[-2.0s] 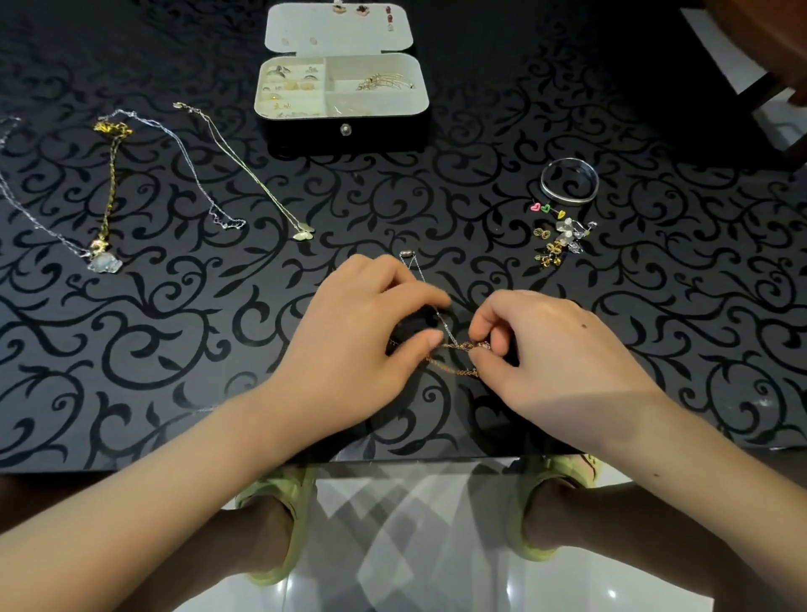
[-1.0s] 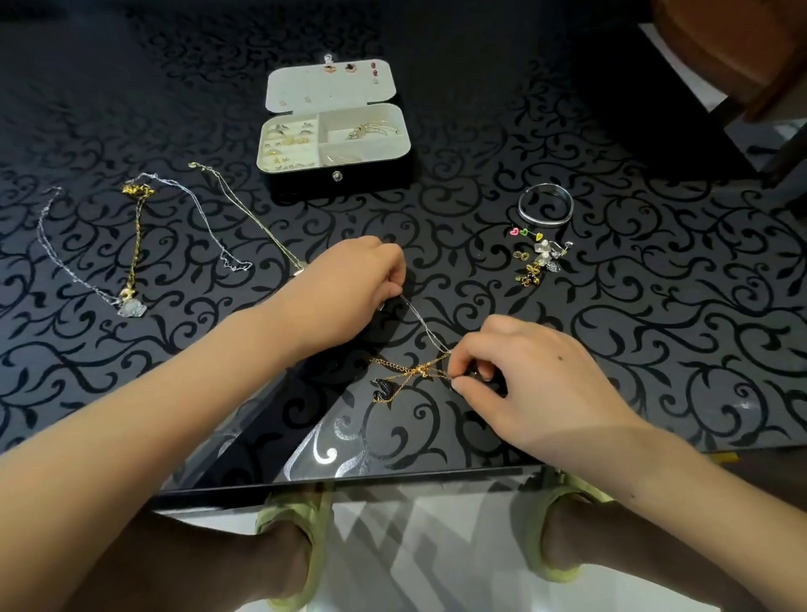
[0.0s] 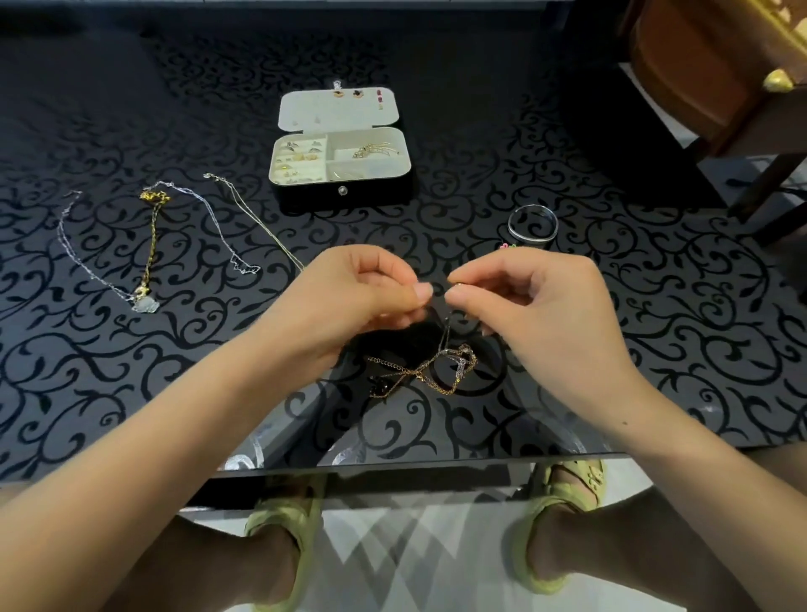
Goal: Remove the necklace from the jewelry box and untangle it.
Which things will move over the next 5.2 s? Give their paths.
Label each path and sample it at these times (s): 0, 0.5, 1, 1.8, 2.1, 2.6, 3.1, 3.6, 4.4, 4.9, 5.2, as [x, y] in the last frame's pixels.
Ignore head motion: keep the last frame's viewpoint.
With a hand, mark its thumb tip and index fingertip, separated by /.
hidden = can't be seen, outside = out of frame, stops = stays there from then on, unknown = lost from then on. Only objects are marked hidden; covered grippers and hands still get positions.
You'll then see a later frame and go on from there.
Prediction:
gold chain necklace with pendant: [425, 371] [446, 374] [438, 382] [443, 380] [440, 380] [438, 368] [430, 358] [425, 355] [419, 352] [420, 338] [420, 336]
thin silver chain: [446, 331] [454, 351] [437, 370] [448, 368] [445, 365] [439, 328] [432, 315] [429, 313] [432, 303] stops
left hand: [438, 294]/[424, 293] [442, 341]/[436, 342] [414, 335]/[420, 350] [435, 357]/[432, 363] [429, 354]/[427, 362] [413, 322]/[414, 336] [400, 307]/[394, 319] [399, 309]/[400, 324] [393, 318]/[401, 330] [399, 306]/[405, 317] [400, 297]/[408, 308]
right hand: [444, 291]/[440, 278] [445, 329]/[435, 315] [432, 358]/[428, 358] [426, 349]/[425, 351] [425, 337]/[435, 342] [419, 270]/[430, 285] [429, 246]/[440, 252] [430, 261]/[442, 269] [446, 302]/[448, 320] [446, 293]/[446, 303] [461, 309]/[440, 318]

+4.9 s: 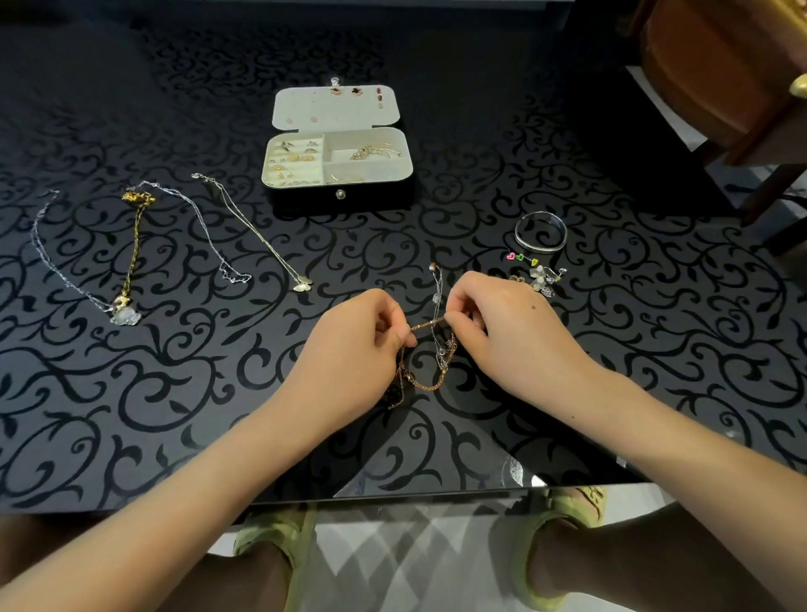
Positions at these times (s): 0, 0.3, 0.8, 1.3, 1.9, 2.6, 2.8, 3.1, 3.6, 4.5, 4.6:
gold chain necklace with pendant: [425, 357] [425, 356] [432, 322] [427, 300] [426, 289] [436, 273] [433, 278] [413, 299] [412, 350] stops
thin silver chain: [438, 315] [438, 315] [436, 297] [430, 281] [435, 265] [429, 235] [430, 238] [432, 258] [432, 258] [430, 303] [430, 302]
left hand: [401, 320]/[408, 332] [402, 310]/[411, 323] [409, 279]/[420, 289] [409, 251]/[416, 257] [401, 253]/[410, 257] [426, 303]/[422, 290] [435, 313]/[429, 302] [432, 352]/[428, 327] [411, 425]/[428, 391] [392, 338]/[378, 334] [389, 335]/[374, 338]
right hand: [451, 307]/[451, 317] [467, 323]/[445, 333] [477, 343]/[452, 312] [446, 275]/[424, 263] [445, 229]/[446, 235] [443, 174]/[438, 183] [447, 204]/[438, 199] [446, 292]/[423, 292] [448, 359]/[435, 353] [421, 327]/[415, 322] [422, 327]/[413, 316]

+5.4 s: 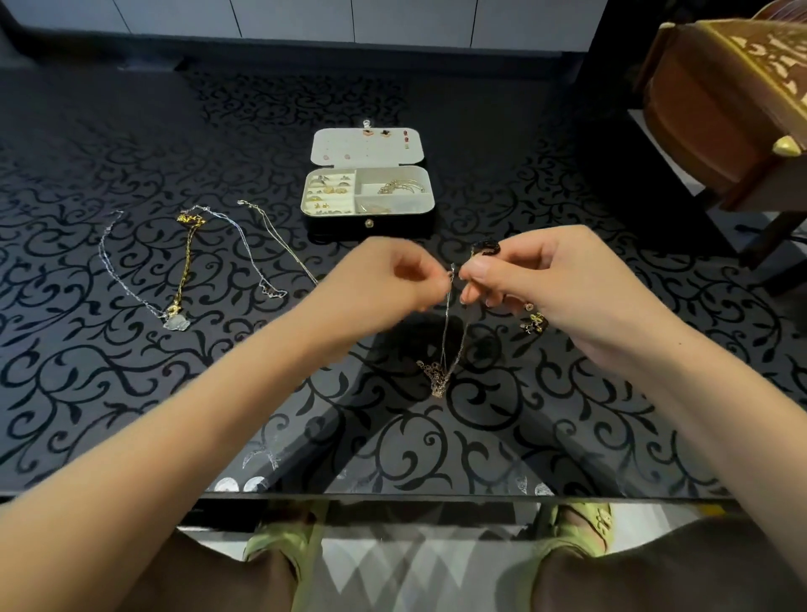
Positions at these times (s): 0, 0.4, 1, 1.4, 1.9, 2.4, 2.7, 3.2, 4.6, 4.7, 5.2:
gold chain necklace with pendant: [448, 366] [460, 364] [452, 393] [436, 405] [432, 414] [400, 406] [376, 398] [365, 397] [345, 402] [332, 399] [332, 410]
thin silver chain: [446, 322] [414, 340] [414, 340] [414, 340] [414, 340] [414, 340] [407, 350] [374, 373] [370, 359] stops
left hand: [449, 285]/[451, 290] [438, 369]/[440, 363] [377, 363]/[378, 364] [353, 362]/[364, 365] [349, 412]/[352, 415] [358, 408]/[352, 403] [356, 379]/[355, 387] [325, 358]/[325, 372] [255, 368]/[268, 375] [250, 373]/[261, 376] [271, 446]/[314, 386]
right hand: [463, 262]/[462, 293] [493, 271]/[489, 302] [520, 376]/[530, 405] [514, 381]/[521, 403] [520, 398]/[529, 408] [421, 352]/[414, 357] [382, 369]/[389, 351] [360, 360]/[362, 362] [437, 380]/[431, 373] [394, 378]/[394, 378] [335, 417]/[336, 418]

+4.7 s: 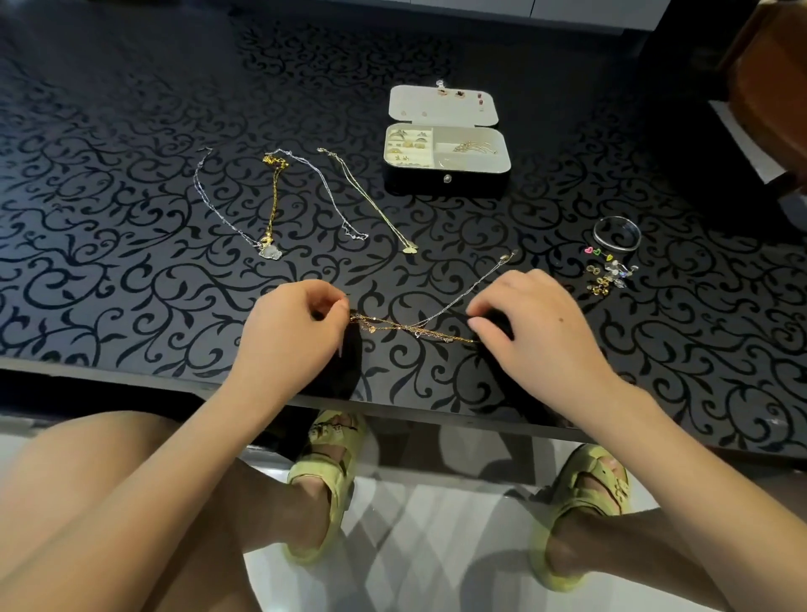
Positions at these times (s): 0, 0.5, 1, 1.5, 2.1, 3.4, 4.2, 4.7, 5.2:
thin silver chain: [460, 298] [460, 298] [437, 310] [441, 309] [441, 309] [426, 317] [430, 315] stops
left hand: [344, 300]/[351, 304] [354, 367]/[394, 320] [335, 379]/[411, 347] [356, 376]/[415, 328] [393, 351]/[407, 324] [377, 354]/[393, 332] [411, 290]/[406, 293] [395, 330]/[402, 325] [393, 332]/[406, 324]
right hand: [472, 317]/[471, 318] [415, 348]/[414, 349] [430, 333]/[428, 337] [432, 343]/[430, 338] [426, 364]/[438, 377] [434, 331]/[440, 329] [421, 362]/[437, 372] [454, 311]/[464, 324] [445, 354]/[454, 348]

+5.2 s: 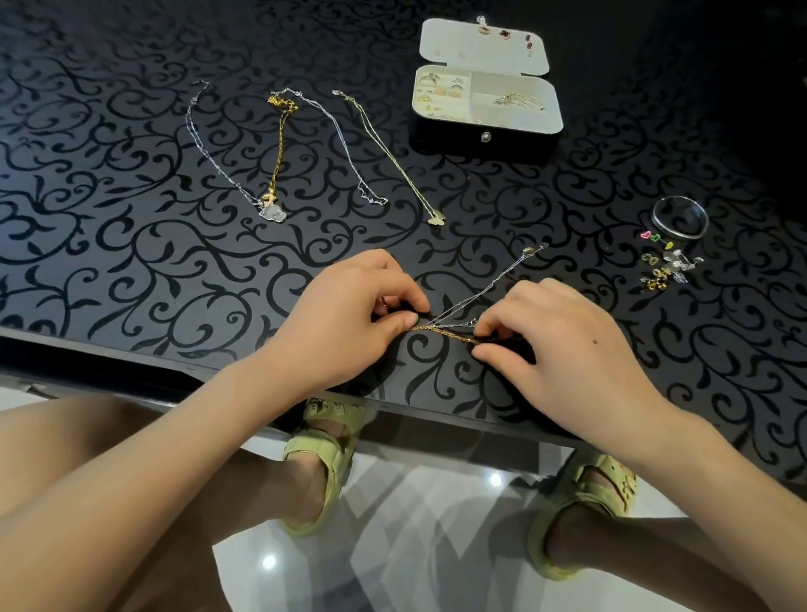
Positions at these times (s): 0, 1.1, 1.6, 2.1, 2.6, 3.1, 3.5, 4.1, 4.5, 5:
gold chain necklace with pendant: [450, 334] [464, 363] [464, 363] [464, 363] [464, 363] [464, 363] [464, 363] [464, 363] [475, 332] [496, 342]
thin silver chain: [467, 302] [471, 303] [495, 282] [492, 277] [450, 305] [448, 303] [392, 307] [429, 327] [438, 328] [438, 328]
left hand: [413, 318]/[429, 311] [439, 299]/[439, 297] [495, 286]/[471, 270] [471, 250]/[466, 268] [443, 243]/[455, 256] [404, 255]/[418, 230] [318, 292]/[332, 270] [349, 329]/[345, 335] [386, 305]/[393, 290] [390, 271]/[388, 280]
right hand: [473, 350]/[485, 344] [472, 325]/[479, 328] [479, 347]/[489, 343] [471, 327]/[475, 320] [481, 328]/[485, 332] [486, 317]/[491, 335] [490, 313]/[491, 330] [531, 292]/[528, 305] [566, 322]/[554, 322] [572, 340]/[576, 334]

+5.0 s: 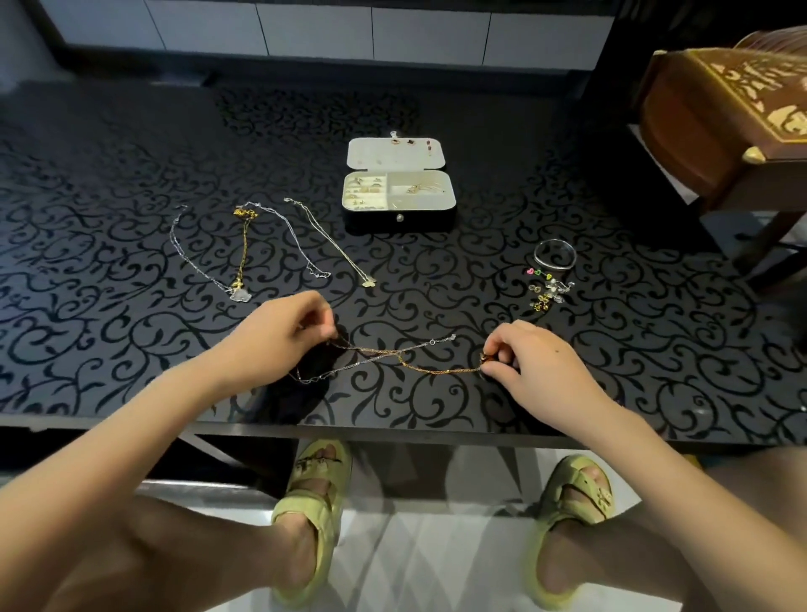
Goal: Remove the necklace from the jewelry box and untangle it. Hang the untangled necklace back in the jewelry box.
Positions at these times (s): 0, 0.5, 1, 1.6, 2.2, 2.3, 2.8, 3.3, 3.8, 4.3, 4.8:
gold chain necklace with pendant: [406, 362] [397, 325] [361, 303] [387, 279] [387, 279] [387, 279] [387, 279] [387, 279] [387, 279] [387, 279] [407, 290]
black jewelry box with white lining: [398, 191] [398, 191] [398, 191] [398, 191] [401, 206] [406, 213] [451, 243] [444, 242] [438, 190] [442, 206] [442, 206]
left hand: [331, 324]/[329, 331] [306, 255]/[308, 262] [266, 305]/[272, 309] [316, 219]/[322, 220] [351, 154]/[351, 166] [356, 157]/[358, 169] [384, 186]/[393, 187] [386, 182]/[394, 184] [378, 182]/[382, 184] [379, 251]/[378, 255] [385, 273]/[388, 279]
right hand: [478, 356]/[481, 351] [486, 340]/[487, 339] [456, 287]/[437, 284] [455, 201]/[450, 207] [422, 132]/[417, 133] [412, 133]/[410, 143] [438, 156]/[449, 155] [458, 140]/[449, 147] [437, 143]/[450, 163] [464, 243]/[463, 252] [428, 274]/[431, 278]

